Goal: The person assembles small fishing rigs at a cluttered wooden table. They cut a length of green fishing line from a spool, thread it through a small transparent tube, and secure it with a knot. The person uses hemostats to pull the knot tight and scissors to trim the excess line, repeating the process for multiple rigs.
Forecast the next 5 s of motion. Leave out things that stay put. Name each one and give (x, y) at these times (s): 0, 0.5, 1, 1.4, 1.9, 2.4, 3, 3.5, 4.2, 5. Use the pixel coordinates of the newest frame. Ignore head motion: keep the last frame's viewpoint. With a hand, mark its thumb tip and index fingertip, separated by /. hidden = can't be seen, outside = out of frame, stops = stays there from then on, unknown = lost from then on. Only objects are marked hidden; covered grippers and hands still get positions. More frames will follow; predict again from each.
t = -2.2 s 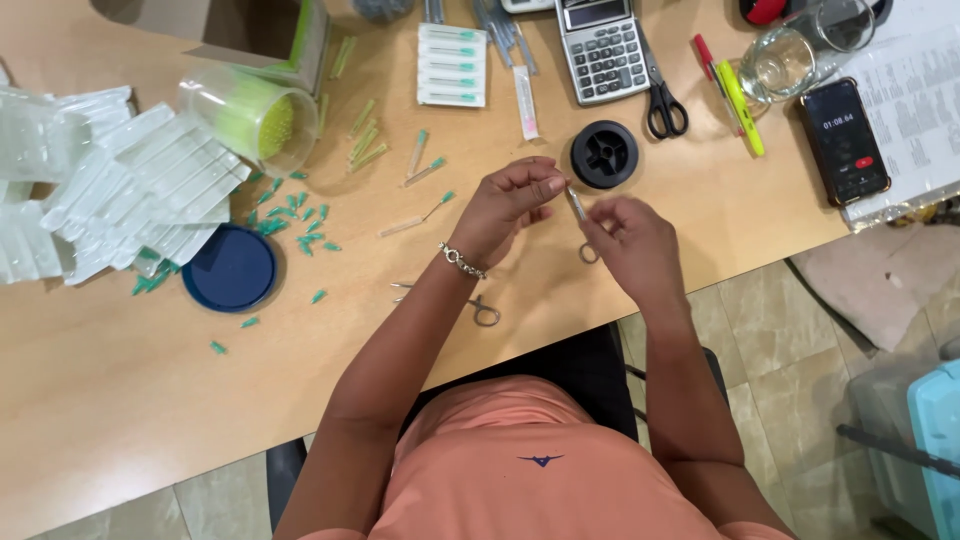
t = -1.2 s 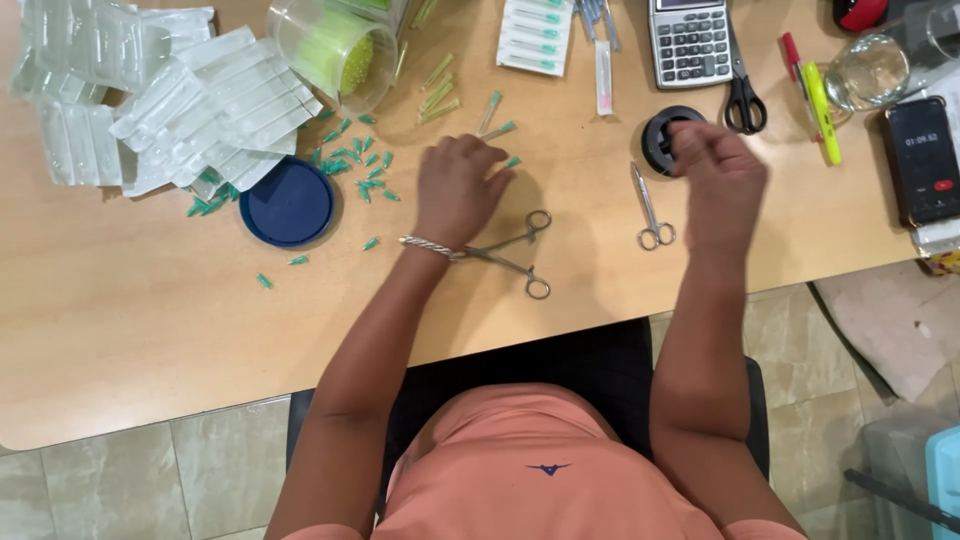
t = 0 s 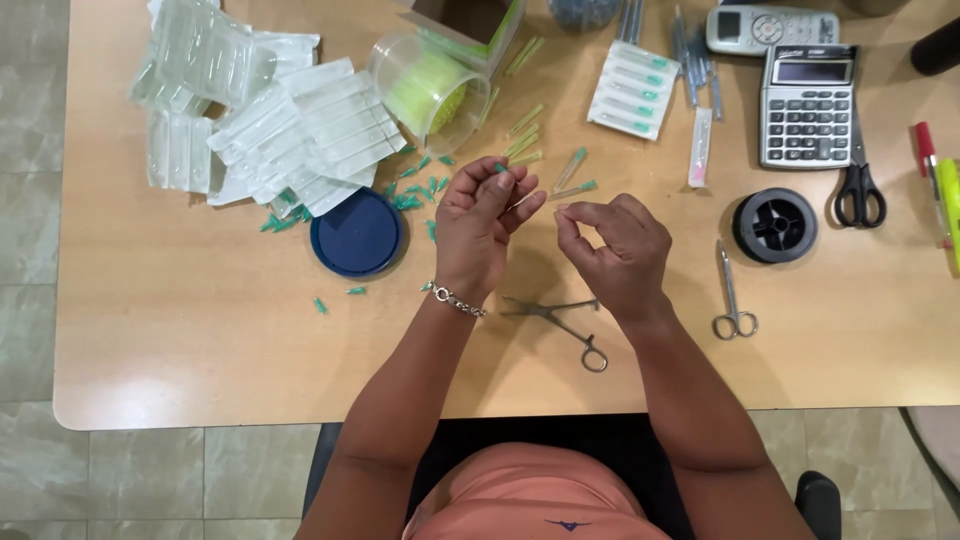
needle with green hub: (502, 170) (502, 172) (501, 171) (497, 169) (473, 162) (481, 162) (483, 161) (551, 219) (561, 219) (562, 222)
left hand: (505, 176)/(501, 163) (509, 177)/(505, 166) (507, 177)/(503, 166) (502, 175)/(499, 164) (479, 166)/(474, 156) (486, 168)/(472, 141) (489, 170)/(466, 140) (564, 217)/(541, 169) (560, 216)/(560, 199) (564, 219)/(563, 204)
right hand: (562, 213)/(563, 209) (562, 212)/(563, 215) (560, 211)/(559, 212) (544, 208)/(548, 204) (536, 219)/(564, 185) (548, 208)/(557, 209) (547, 215)/(556, 214) (564, 208)/(570, 191) (747, 122)/(752, 125) (593, 177)/(593, 156)

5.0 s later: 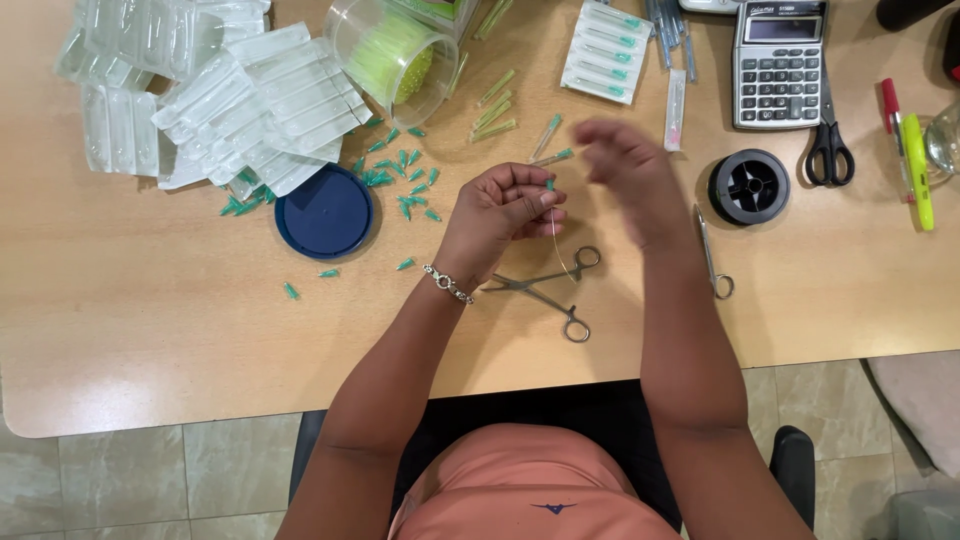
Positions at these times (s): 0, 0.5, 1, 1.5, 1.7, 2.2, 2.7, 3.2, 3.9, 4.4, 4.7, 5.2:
metal hemostat forceps: (537, 289) (537, 289) (537, 289) (537, 289) (537, 289) (537, 289) (537, 289) (537, 289) (537, 289) (534, 293) (535, 293) (559, 280)
needle with green hub: (550, 199) (551, 200) (554, 202) (555, 195) (546, 190) (534, 179) (552, 195) (552, 199) (543, 189) (516, 157) (524, 156) (512, 142)
left hand: (553, 196)/(549, 180) (552, 195)/(550, 181) (557, 198)/(555, 184) (557, 200)/(555, 184) (549, 191)/(548, 177) (534, 183)/(535, 168) (554, 199)/(554, 187) (554, 200)/(554, 186) (544, 189)/(542, 173) (501, 156)/(494, 152) (499, 157)/(490, 153) (489, 150)/(478, 146)
right hand: (580, 150)/(579, 128) (572, 144)/(574, 133) (546, 170)/(549, 163) (561, 152)/(561, 151) (556, 162)/(558, 126) (591, 141)/(598, 137) (550, 165)/(559, 177) (562, 158)/(566, 166) (566, 158)/(567, 137) (569, 325)/(566, 279) (580, 333)/(574, 284) (558, 313)/(583, 283)

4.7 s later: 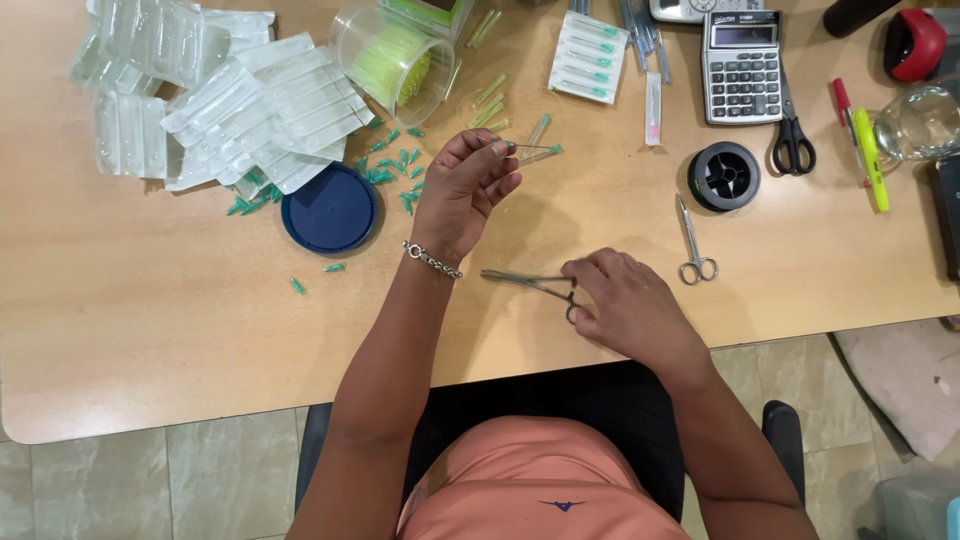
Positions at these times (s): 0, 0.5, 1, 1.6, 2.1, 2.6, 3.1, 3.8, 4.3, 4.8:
metal hemostat forceps: (535, 280) (559, 264) (511, 179) (515, 186) (520, 185) (516, 191) (535, 202) (531, 273) stops
needle with green hub: (523, 145) (513, 133) (509, 128) (514, 133) (516, 136) (514, 140) (512, 138) (527, 148) (563, 181) (478, 132)
left hand: (501, 147)/(492, 144) (491, 141)/(481, 138) (488, 136)/(478, 137) (494, 142)/(484, 141) (500, 139)/(504, 142) (502, 144)/(498, 151) (504, 141)/(504, 144) (511, 154)/(518, 153) (552, 183)/(557, 185) (468, 133)/(469, 137)
right hand: (580, 317)/(572, 271) (558, 297)/(581, 267) (491, 242)/(499, 230) (499, 243)/(514, 240) (507, 240)/(520, 249) (493, 239)/(516, 240) (530, 271)/(519, 246) (545, 266)/(548, 232) (578, 176)/(578, 176) (826, 119)/(828, 126)

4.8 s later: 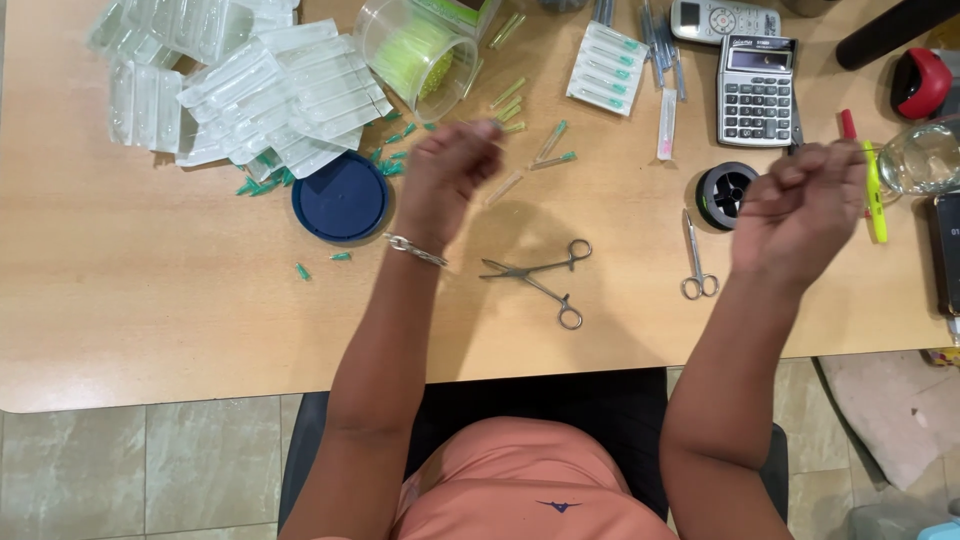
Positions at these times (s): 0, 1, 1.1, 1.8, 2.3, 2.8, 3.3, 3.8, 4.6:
needle with green hub: (499, 132) hidden hidden (538, 172) (539, 159) (551, 175) stops
left hand: (489, 132)/(490, 136) (421, 167)/(422, 157) (423, 168)/(413, 150) (527, 177)/(527, 182) (533, 163)/(532, 159) (549, 177)/(547, 175) (547, 183)/(545, 178) stops
right hand: (839, 146)/(841, 153) (617, 131)/(619, 133) (590, 140)/(595, 144) (546, 172)/(556, 171) (561, 149)/(557, 146) (560, 146)/(552, 146) (560, 151)/(559, 159) (556, 156)/(559, 165) (558, 159)/(560, 164)

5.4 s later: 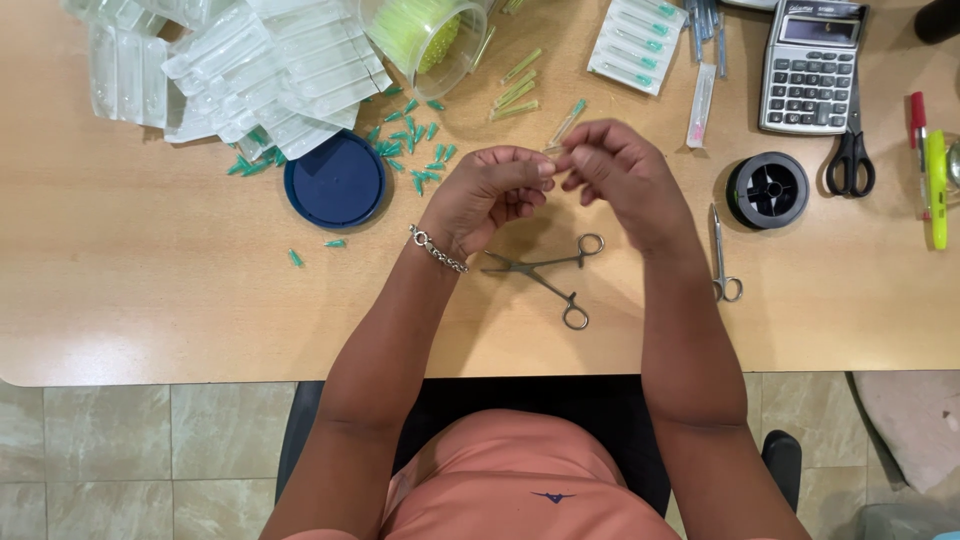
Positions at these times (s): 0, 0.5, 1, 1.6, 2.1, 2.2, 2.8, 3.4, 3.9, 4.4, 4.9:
metal hemostat forceps: (540, 272) (540, 279) (543, 278) (547, 170) (543, 158) (545, 157) (547, 161) (547, 163) (548, 162) (550, 164) (547, 170)
needle with green hub: (554, 166) (532, 141) (533, 141) (524, 135) (533, 138) (535, 138) (533, 140) (531, 138) (531, 135) (525, 128) (522, 123)
left hand: (549, 170)/(549, 166) (526, 144)/(527, 141) (527, 145)/(526, 141) (519, 137)/(518, 130) (532, 140)/(530, 131) (531, 143)/(531, 133) (528, 145)/(529, 135) (523, 146)/(524, 132) (523, 142)/(523, 136) (518, 130)/(522, 126) (516, 124)/(518, 115)
right hand: (575, 150)/(570, 142) (567, 308)/(571, 253) (590, 311)/(588, 271) (571, 234)/(527, 219) (610, 219)/(522, 226) (610, 218)/(524, 225) (609, 220)/(535, 238) (586, 226)/(552, 246) (587, 220)/(541, 239) (619, 222)/(531, 240) (613, 230)/(530, 242)

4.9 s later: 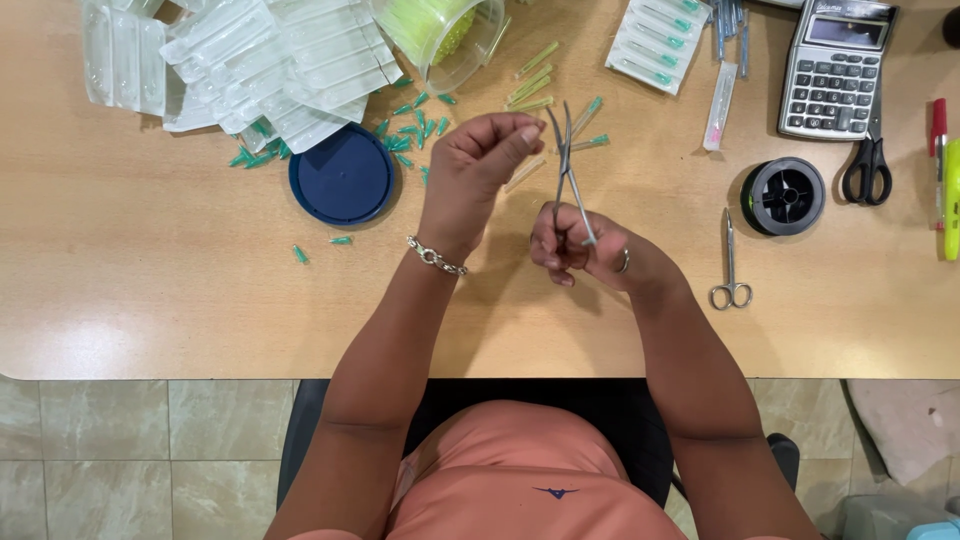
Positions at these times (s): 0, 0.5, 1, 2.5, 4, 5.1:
needle with green hub: (543, 127) (560, 147) (557, 147) stops
left hand: (537, 129)/(539, 118) (558, 151)/(558, 140) (554, 152)/(555, 139) (549, 155)/(552, 144) (557, 157)/(557, 147) (549, 160)/(547, 148)
right hand: (634, 243)/(544, 247) (650, 221)/(561, 250) (641, 218)/(570, 251) (636, 205)/(578, 251) (652, 212)/(561, 250) (621, 216)/(574, 252)

